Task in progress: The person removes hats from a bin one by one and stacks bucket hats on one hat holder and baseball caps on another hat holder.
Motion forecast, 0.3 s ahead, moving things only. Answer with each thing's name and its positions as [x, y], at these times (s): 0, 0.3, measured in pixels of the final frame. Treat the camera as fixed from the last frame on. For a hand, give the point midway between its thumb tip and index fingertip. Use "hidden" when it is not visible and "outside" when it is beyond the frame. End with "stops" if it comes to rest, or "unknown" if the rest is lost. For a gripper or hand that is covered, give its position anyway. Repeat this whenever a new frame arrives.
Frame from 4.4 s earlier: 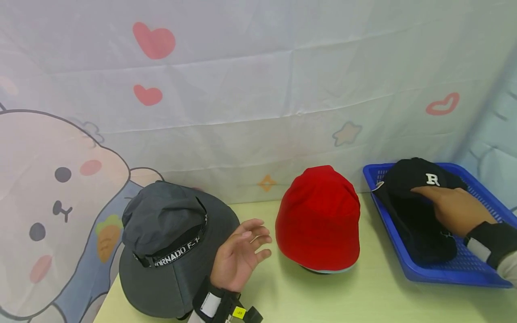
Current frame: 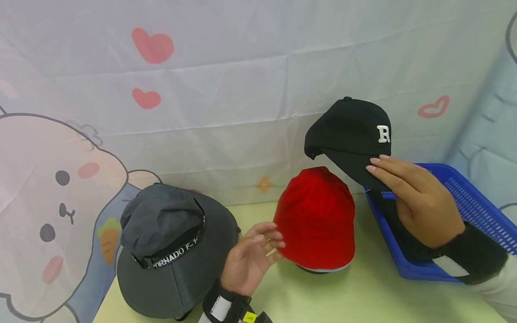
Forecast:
black baseball cap with white R: [354, 138] [343, 139]
right hand: [382, 175] [369, 180]

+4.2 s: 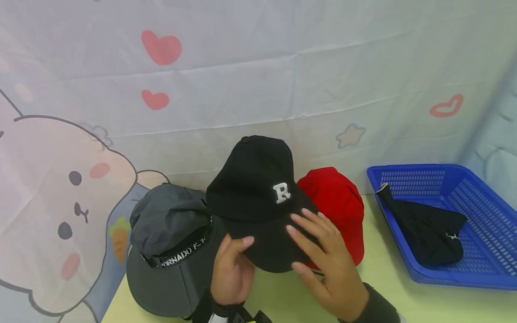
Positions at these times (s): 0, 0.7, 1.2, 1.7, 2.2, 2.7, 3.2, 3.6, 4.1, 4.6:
black baseball cap with white R: [258, 196] [261, 196] [273, 201] [283, 203] [295, 193] [308, 180] [322, 163] [326, 157] [328, 152] [332, 153]
left hand: [261, 224] [257, 225] [261, 230] [266, 220] [274, 217] [284, 201] [297, 185] [302, 176] [304, 166] [306, 166]
right hand: [296, 239] [319, 212] [325, 208] [328, 216] [336, 209] [349, 198] [358, 185] [361, 178] [367, 168] [370, 169]

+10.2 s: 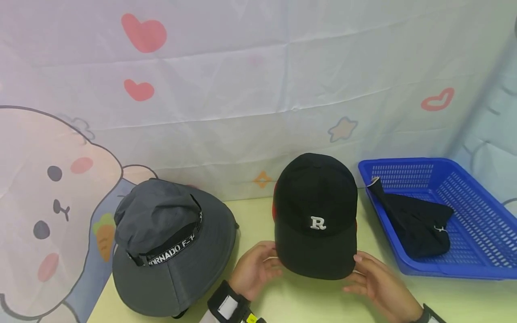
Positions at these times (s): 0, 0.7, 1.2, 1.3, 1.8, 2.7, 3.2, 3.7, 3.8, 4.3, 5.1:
folded black bucket hat: [414, 222] [414, 222] [414, 222] [414, 222] [414, 222] [414, 222] [414, 222] [414, 222] [414, 222] [406, 235] [403, 231]
left hand: [279, 240] [266, 231] stops
right hand: [349, 248] [375, 250] [391, 231] [393, 227] [397, 211] [392, 191] [385, 190] [381, 198] [382, 199] [387, 211] [397, 209]

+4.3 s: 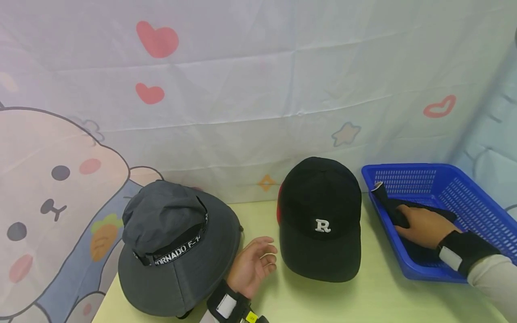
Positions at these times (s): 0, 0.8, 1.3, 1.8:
folded black bucket hat: [413, 235] [411, 231] [412, 224] hidden
right hand: [390, 215] [400, 213] [404, 207] unknown

